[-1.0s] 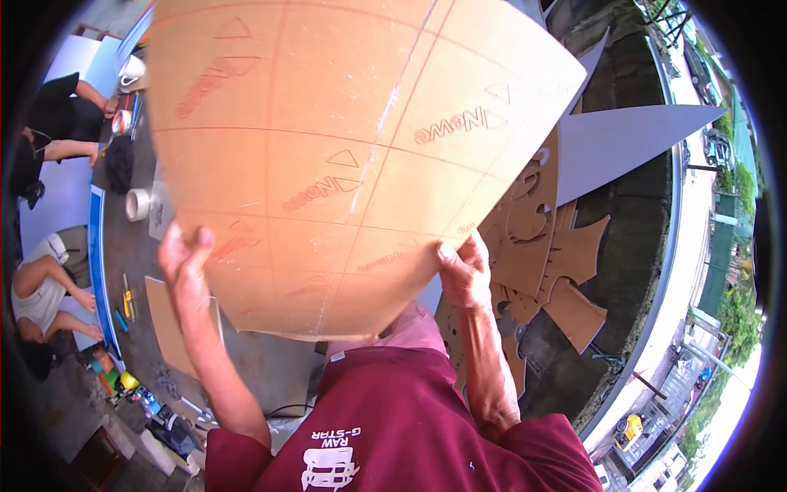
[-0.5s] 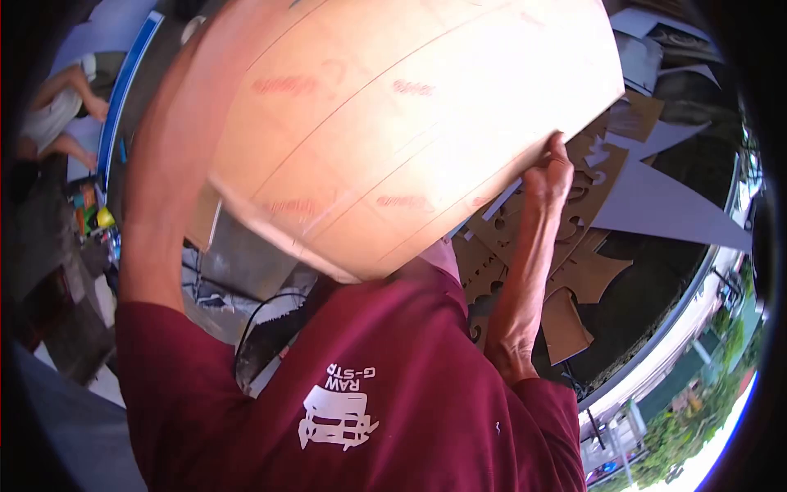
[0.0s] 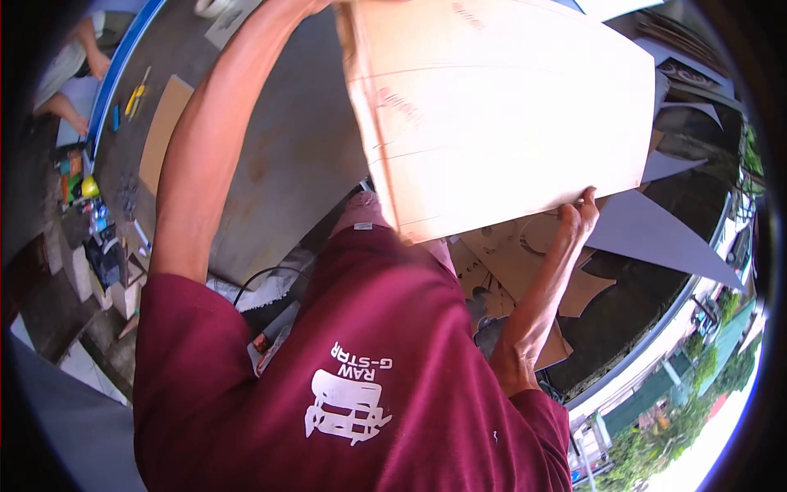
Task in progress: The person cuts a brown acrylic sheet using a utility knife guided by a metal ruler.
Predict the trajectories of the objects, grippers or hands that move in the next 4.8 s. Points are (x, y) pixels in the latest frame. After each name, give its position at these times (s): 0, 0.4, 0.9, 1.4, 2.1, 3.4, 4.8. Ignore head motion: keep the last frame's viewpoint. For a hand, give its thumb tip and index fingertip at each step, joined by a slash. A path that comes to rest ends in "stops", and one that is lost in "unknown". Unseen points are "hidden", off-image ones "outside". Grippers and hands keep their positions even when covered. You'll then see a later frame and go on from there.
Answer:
brown paper-covered acrylic sheet: (498, 117) (548, 83) (581, 15) outside outside outside outside
left hand: (400, 3)/outside outside outside outside outside outside outside
right hand: (596, 189)/(586, 179) (636, 167)/(639, 157) (648, 117)/(638, 100) (645, 42)/(642, 34) (605, 1)/outside outside unknown

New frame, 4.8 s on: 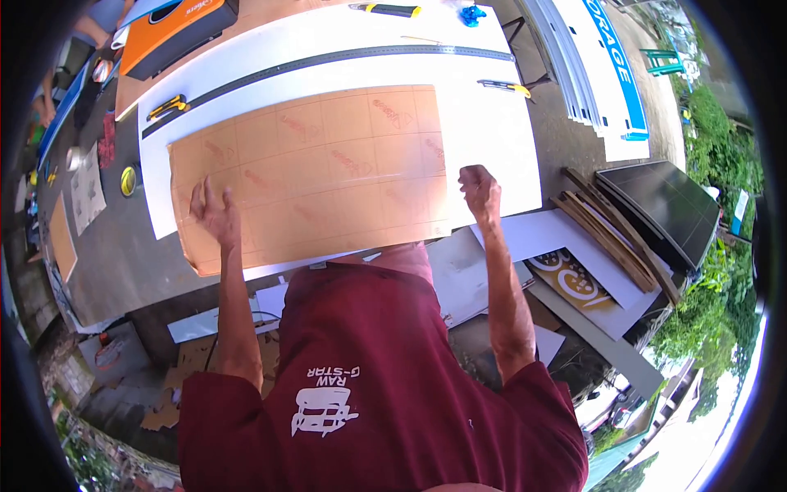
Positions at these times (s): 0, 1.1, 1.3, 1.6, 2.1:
brown paper-covered acrylic sheet: (314, 172) (274, 202) stops
orange utility knife with silver tip: (505, 86) (411, 124) (370, 147) (386, 141) (305, 159)
left hand: (228, 192)/(210, 178) (216, 251)/(198, 274) (212, 249)/(193, 275) (220, 247)/(199, 264) (241, 223)/(222, 241)
right hand: (465, 170)/(463, 172) (405, 123)/(402, 117) (365, 144)/(362, 142) (382, 136)/(380, 137) (294, 165)/(304, 160)

